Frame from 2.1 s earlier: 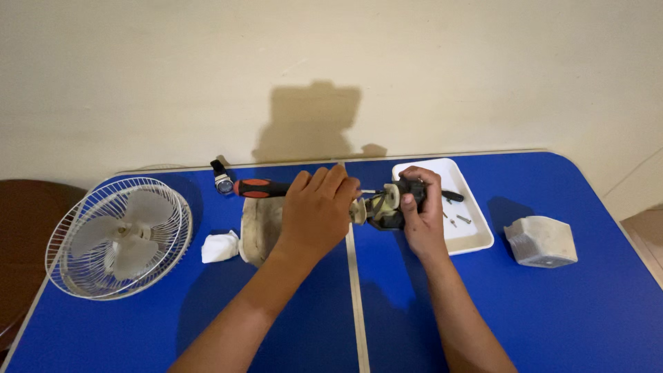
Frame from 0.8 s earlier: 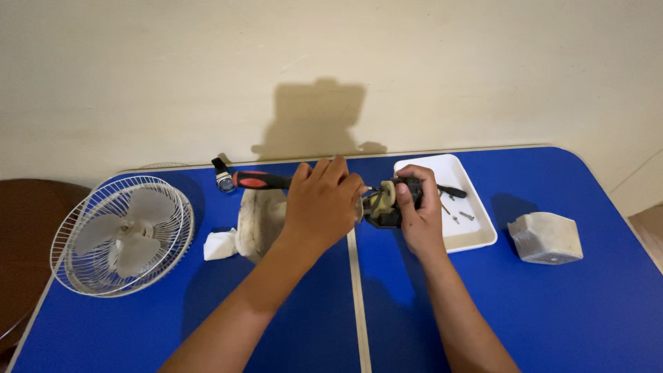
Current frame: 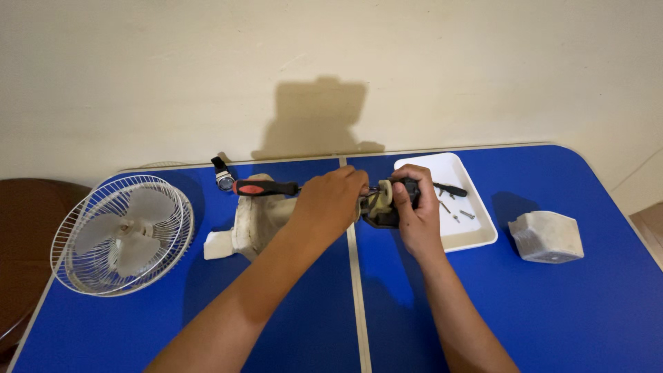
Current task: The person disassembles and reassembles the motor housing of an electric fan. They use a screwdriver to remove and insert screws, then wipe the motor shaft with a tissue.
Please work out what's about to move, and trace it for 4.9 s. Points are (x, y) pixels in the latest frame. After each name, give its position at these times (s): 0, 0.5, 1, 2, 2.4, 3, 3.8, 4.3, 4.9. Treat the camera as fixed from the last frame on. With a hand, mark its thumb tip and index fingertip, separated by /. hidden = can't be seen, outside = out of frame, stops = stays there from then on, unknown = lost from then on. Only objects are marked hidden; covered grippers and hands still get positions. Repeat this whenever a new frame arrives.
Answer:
fan motor on white stand: (348, 207) (342, 211) (339, 210) (331, 210) (330, 211) (330, 211) (330, 210) (332, 210) (371, 197)
red and black screwdriver: (284, 188) (281, 192) (282, 193) (278, 198) (276, 198) (277, 198) (277, 202) (278, 202) (288, 229)
left hand: (359, 193)/(359, 190) (356, 196)/(360, 185) (359, 198)/(364, 190) (360, 195)/(364, 185) (347, 200)/(354, 188) (351, 202)/(358, 190) (357, 202)/(356, 197) (359, 200)/(359, 195) (357, 175)/(361, 159)
right hand: (395, 183)/(397, 178) (391, 185)/(392, 180) (391, 185)/(392, 182) (390, 184)/(389, 181) (389, 185)/(387, 183) (388, 185)/(386, 183) (386, 186)/(385, 183) (388, 185)/(389, 181) (388, 161)/(400, 140)

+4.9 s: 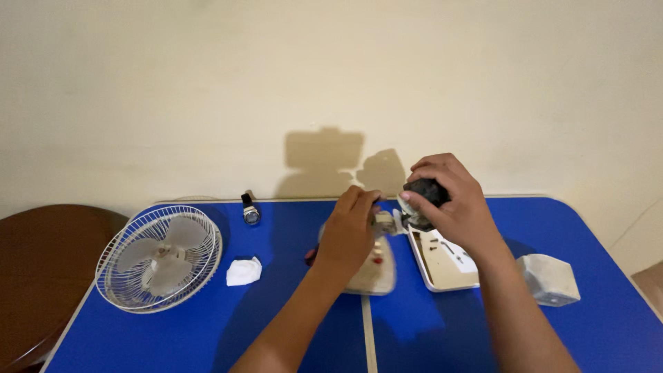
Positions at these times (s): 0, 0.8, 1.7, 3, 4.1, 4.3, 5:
fan motor on white stand: (387, 228) (390, 227) (401, 223) (401, 224) (380, 225) stops
red and black screwdriver: (313, 254) hidden (387, 245) (437, 239) stops
left hand: (375, 209)/(379, 195) (351, 211)/(356, 206) (354, 214)/(355, 211) (385, 233)/(381, 217) (377, 229)/(379, 211) (371, 223)/(370, 205) (352, 198)/(350, 177)
right hand: (403, 197)/(413, 180) (396, 202)/(391, 168) (389, 273)/(395, 241) (456, 214)/(456, 192) (369, 219)/(360, 173) (372, 220)/(363, 164) (396, 231)/(399, 197)

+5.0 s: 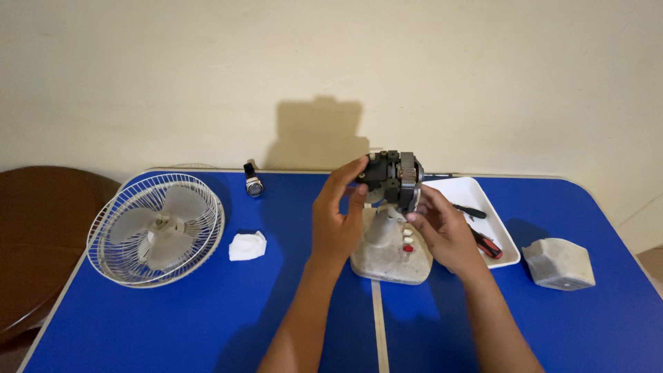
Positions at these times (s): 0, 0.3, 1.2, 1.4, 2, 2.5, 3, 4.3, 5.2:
left hand: (366, 184)/(364, 159) (361, 178)/(361, 161) (362, 194)/(358, 167) (366, 209)/(349, 176) (378, 239)/(365, 217) (375, 234)/(368, 215) stops
right hand: (407, 218)/(412, 182) (405, 217)/(409, 187) (402, 214)/(412, 173) (402, 212)/(423, 158) (369, 200)/(385, 152) (394, 199)/(391, 159) (406, 209)/(391, 169) (380, 186)/(411, 146) (407, 215)/(387, 159)

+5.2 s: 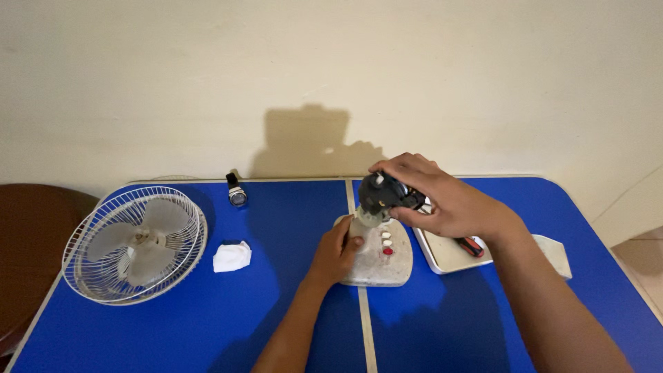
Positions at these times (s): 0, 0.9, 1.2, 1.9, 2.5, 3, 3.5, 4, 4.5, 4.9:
left hand: (363, 236)/(356, 216) (365, 236)/(353, 214) (365, 235)/(353, 214) (360, 234)/(356, 215) (364, 237)/(351, 213) (362, 232)/(347, 210) (362, 224)/(353, 201) (360, 227)/(356, 202) (361, 200)/(349, 161) (353, 186)/(354, 165)
right hand: (392, 217)/(371, 162) (368, 188)/(397, 146) (370, 192)/(394, 147) (404, 220)/(369, 174) (377, 209)/(383, 146) (373, 203)/(377, 147) (384, 202)/(386, 147) (433, 192)/(423, 160) (414, 197)/(410, 166) (406, 194)/(402, 176)

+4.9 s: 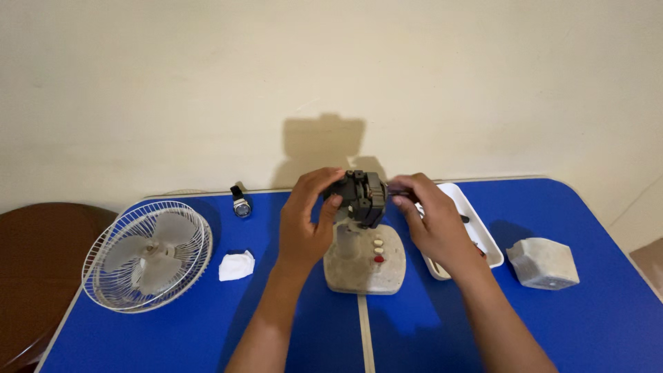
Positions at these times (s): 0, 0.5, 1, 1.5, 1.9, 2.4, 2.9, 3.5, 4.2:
fan motor on white stand: (363, 228) (361, 229) (362, 229) (372, 224) (357, 215) stops
red and black screwdriver: (480, 251) (480, 251) (480, 251) (480, 251) (480, 251) (480, 251) (444, 222) (444, 222) (439, 218)
left hand: (340, 193)/(340, 173) (337, 192)/(336, 172) (339, 193)/(339, 170) (367, 234)/(347, 209) (352, 220)/(339, 202) (348, 225)/(331, 208) (414, 246)/(416, 229) (409, 243)/(407, 232) (406, 249)/(403, 241)
right hand: (396, 199)/(391, 181) (406, 200)/(394, 188) (400, 201)/(395, 191) (414, 204)/(409, 198) (408, 205)/(400, 187) (412, 211)/(409, 189) (448, 232)/(446, 223) (446, 230)/(445, 225) (444, 233)/(438, 224)

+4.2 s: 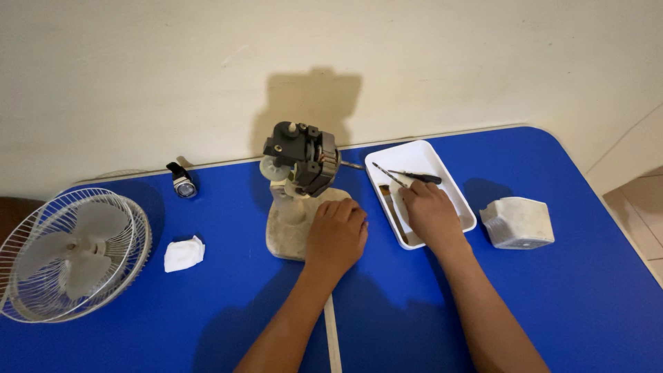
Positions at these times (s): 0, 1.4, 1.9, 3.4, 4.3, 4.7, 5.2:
fan motor on white stand: (300, 191) (300, 191) (300, 191) (284, 199) (279, 209) (274, 210) (272, 208)
red and black screwdriver: (404, 184) (437, 174) (408, 239) stops
long brass screw: hidden (415, 203) hidden (372, 177) (316, 192) (297, 188) (296, 171)
left hand: (366, 224)/(363, 216) (380, 226)/(373, 218) (384, 223)/(382, 215) (312, 194)/(278, 151) (263, 179)/(232, 142) (258, 183)/(227, 142) (262, 182)/(237, 143)
right hand: (410, 201)/(404, 191) (426, 197)/(425, 193) (414, 202)/(420, 199) (383, 177)/(383, 170) (331, 196)/(329, 188) (313, 194)/(305, 182) (309, 180)/(301, 164)

